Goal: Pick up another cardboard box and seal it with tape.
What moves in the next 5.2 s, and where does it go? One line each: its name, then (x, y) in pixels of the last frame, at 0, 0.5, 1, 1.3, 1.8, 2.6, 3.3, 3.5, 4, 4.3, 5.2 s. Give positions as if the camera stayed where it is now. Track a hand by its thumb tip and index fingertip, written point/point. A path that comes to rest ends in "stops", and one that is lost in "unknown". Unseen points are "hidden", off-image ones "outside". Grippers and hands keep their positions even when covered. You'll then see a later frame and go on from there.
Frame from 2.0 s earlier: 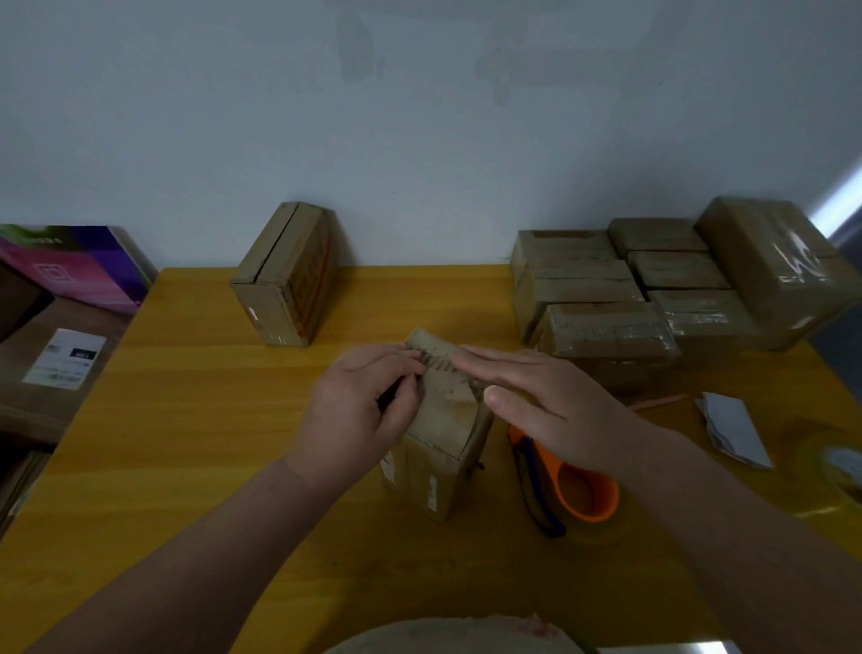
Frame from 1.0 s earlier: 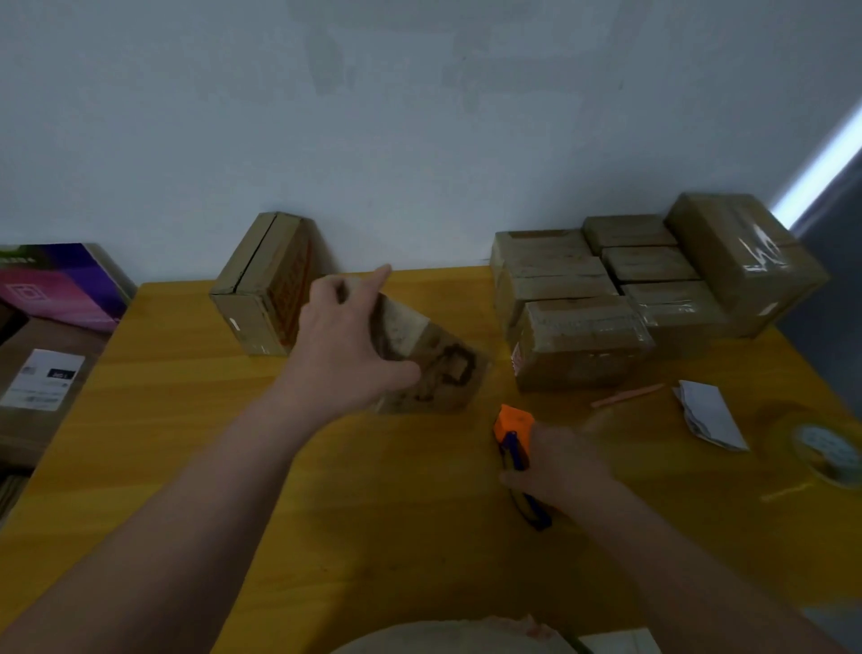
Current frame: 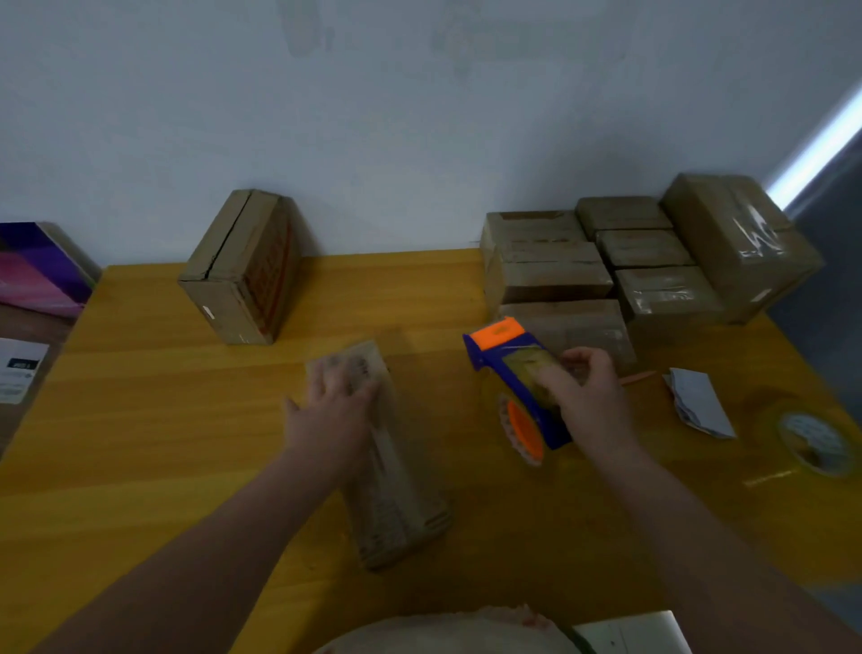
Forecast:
long brown cardboard box: (381, 456) (388, 389) (393, 367) (396, 370) (392, 376) (392, 376) (392, 376) (392, 376) (391, 378) (380, 376) (382, 378)
orange and blue tape dispenser: (520, 386) (508, 392) (502, 423) (521, 421) (483, 419) (499, 434) (483, 450) (481, 451) (475, 455) (454, 458) (459, 459)
left hand: (377, 423)/(380, 367) (403, 476)/(445, 413) (386, 448)/(432, 399) (423, 428)/(431, 386) (403, 375)/(409, 394) (326, 407)/(321, 427) (336, 427)/(337, 448) (339, 432)/(339, 446) (354, 440)/(332, 403) (399, 485)/(388, 410) (388, 486)/(398, 414)
right hand: (534, 361)/(556, 351) (499, 418)/(523, 377) (502, 458)/(517, 400) (523, 467)/(529, 404) (475, 471)/(486, 388) (511, 472)/(482, 387) (502, 481)/(469, 402) (499, 485)/(470, 404) (487, 488)/(466, 407) (470, 495)/(452, 410) (480, 487)/(451, 409)

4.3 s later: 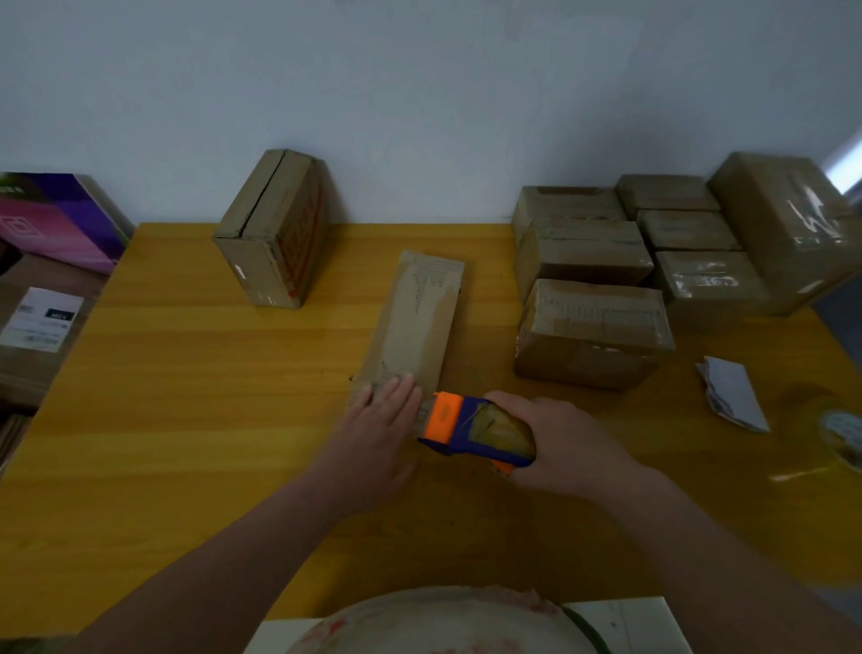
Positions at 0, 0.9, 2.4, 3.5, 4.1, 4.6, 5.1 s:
long brown cardboard box: (411, 344) (412, 346) (401, 335) (414, 394) stops
orange and blue tape dispenser: (481, 430) (488, 432) (536, 449) (546, 477) stops
left hand: (424, 452)/(417, 379) (412, 453)/(427, 383) (393, 262)/(421, 263) (434, 375)/(433, 354) (436, 377)/(439, 358) (405, 353)/(368, 319) (407, 349)/(387, 270)
right hand: (495, 467)/(481, 383) (506, 460)/(480, 382) (534, 463)/(522, 398) (472, 345)/(454, 324) (453, 303)/(471, 346) (420, 312)/(404, 301) (421, 306)/(412, 274)

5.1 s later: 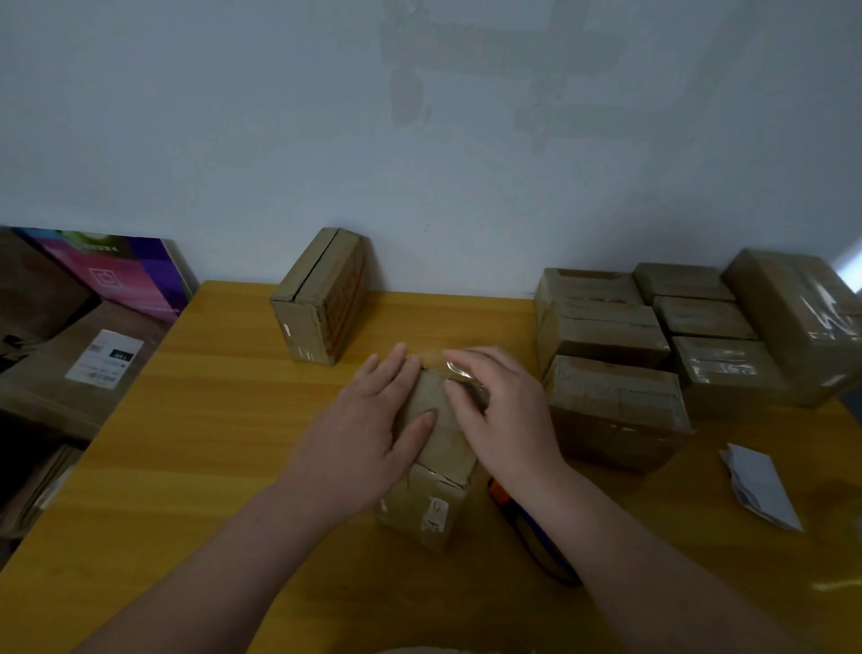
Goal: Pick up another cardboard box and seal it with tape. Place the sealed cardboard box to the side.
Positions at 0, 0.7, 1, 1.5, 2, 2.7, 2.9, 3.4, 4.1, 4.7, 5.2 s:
long brown cardboard box: (434, 454) (437, 457) (437, 454) (435, 456) (427, 462) (441, 453) (441, 451) (426, 398) (461, 365) (520, 332) (523, 320)
wide taped cardboard box: (618, 411) (618, 411) (618, 411) (618, 411) (618, 411) (618, 411) (618, 411) (618, 411) (618, 411) (629, 381) (633, 373)
left hand: (435, 414)/(421, 341) (437, 420)/(437, 379) (430, 419)/(425, 400) (424, 415)/(421, 404) (395, 413)/(402, 401) (403, 399)/(408, 386) (408, 392)/(413, 377) (397, 369)/(407, 343) (436, 409)/(428, 367) (497, 375)/(500, 340) (478, 351)/(471, 318)
right hand: (448, 375)/(442, 346) (443, 387)/(466, 317) (454, 395)/(442, 363) (458, 463)/(436, 367) (427, 447)/(394, 363) (477, 437)/(453, 384) (496, 421)/(479, 386) (475, 355)/(464, 372) (457, 432)/(463, 373) (576, 411)/(562, 354) (534, 376)/(535, 350)

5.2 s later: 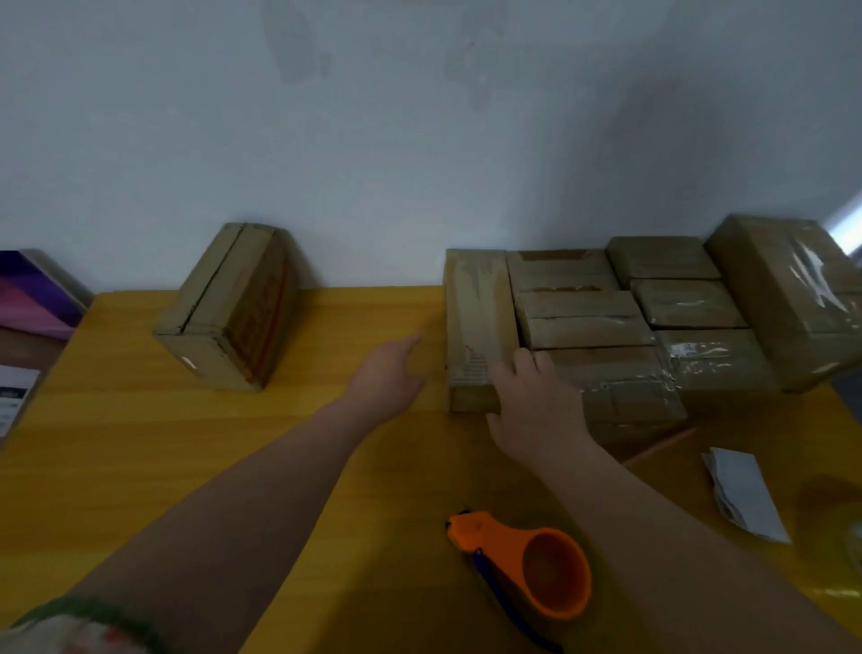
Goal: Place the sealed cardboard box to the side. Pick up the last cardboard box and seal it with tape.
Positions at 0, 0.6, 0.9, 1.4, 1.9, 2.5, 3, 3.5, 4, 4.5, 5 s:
cardboard box with red print: (229, 306) (219, 299) (238, 308) (321, 407) (371, 492) (409, 536) (421, 554) (417, 569) stops
orange and blue tape dispenser: (525, 569) (525, 569) (525, 569) (525, 569) (516, 556) (576, 479) (473, 479) (474, 477) (442, 517) (472, 515) (433, 506)
left hand: (426, 371)/(416, 327) (203, 317)/(133, 273) (236, 325)/(196, 292) (310, 447)/(303, 373) (348, 542)/(360, 467) (354, 565)/(402, 502) (357, 548)/(389, 483) (333, 429)/(365, 468) (340, 481)/(338, 488) (302, 480)/(295, 490) (297, 477)/(292, 504)
right hand: (490, 402)/(491, 369) (411, 395)/(415, 381) (365, 389)/(368, 369) (437, 472)/(449, 461) (512, 606)/(525, 555) (577, 533)/(607, 439) (487, 530)/(484, 446) (500, 530)/(489, 441) (471, 574)/(415, 456) (496, 574)/(431, 460) (445, 552)/(391, 453)

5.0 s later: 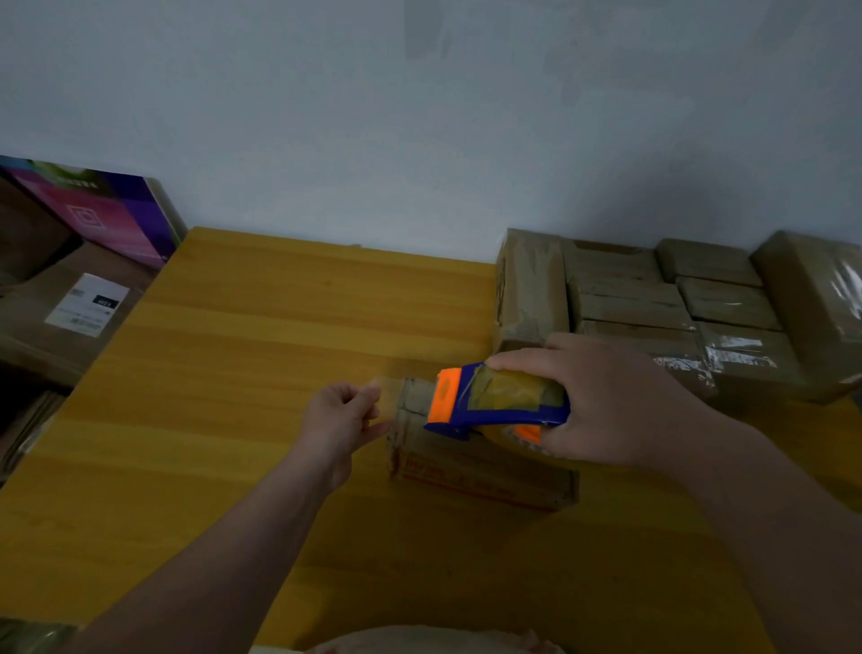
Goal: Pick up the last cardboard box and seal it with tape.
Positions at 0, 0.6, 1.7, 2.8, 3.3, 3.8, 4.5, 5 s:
cardboard box with red print: (482, 452) (482, 452) (485, 454) (497, 447) (498, 439) (493, 439) (432, 401) (439, 404)
orange and blue tape dispenser: (501, 405) (493, 405) (495, 405) (554, 413) (639, 444) (631, 449) (550, 419) (621, 463)
left hand: (376, 381)/(371, 400) (390, 398)/(386, 422) (459, 469)/(452, 373) (480, 455)/(485, 376) (477, 445)/(477, 365) (471, 453)/(454, 365) (462, 449)/(470, 374) (460, 457)/(477, 384)
right hand: (514, 432)/(478, 351) (510, 440)/(472, 361) (508, 437)/(486, 355) (554, 440)/(527, 361) (640, 493)/(624, 407) (627, 488)/(623, 413) (550, 456)/(542, 378) (625, 519)/(619, 428)

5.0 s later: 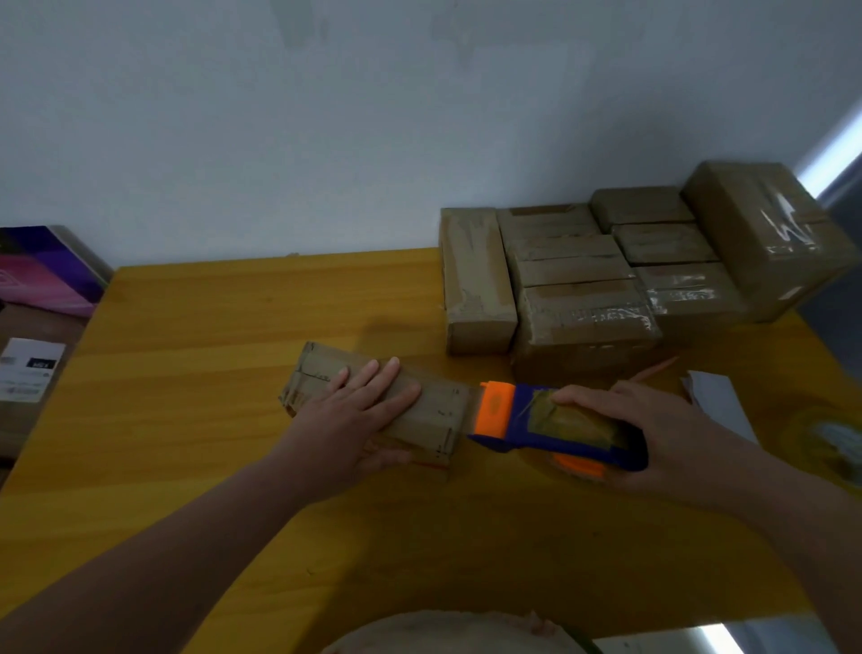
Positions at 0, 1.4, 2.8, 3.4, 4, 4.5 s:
cardboard box with red print: (377, 405) (357, 388) (352, 386) (352, 412) stops
orange and blue tape dispenser: (559, 427) (500, 427) (536, 390) (508, 395) (491, 415) (467, 462)
left hand: (410, 453)/(418, 375) (431, 442)/(434, 369) (419, 424)/(415, 363) (388, 394)/(391, 372) (399, 402)/(398, 422) (320, 414)/(316, 431)
right hand: (578, 480)/(552, 393) (507, 460)/(483, 380) (551, 441)/(553, 357) (537, 458)/(523, 356) (527, 482)/(506, 373) (512, 539)/(468, 401)

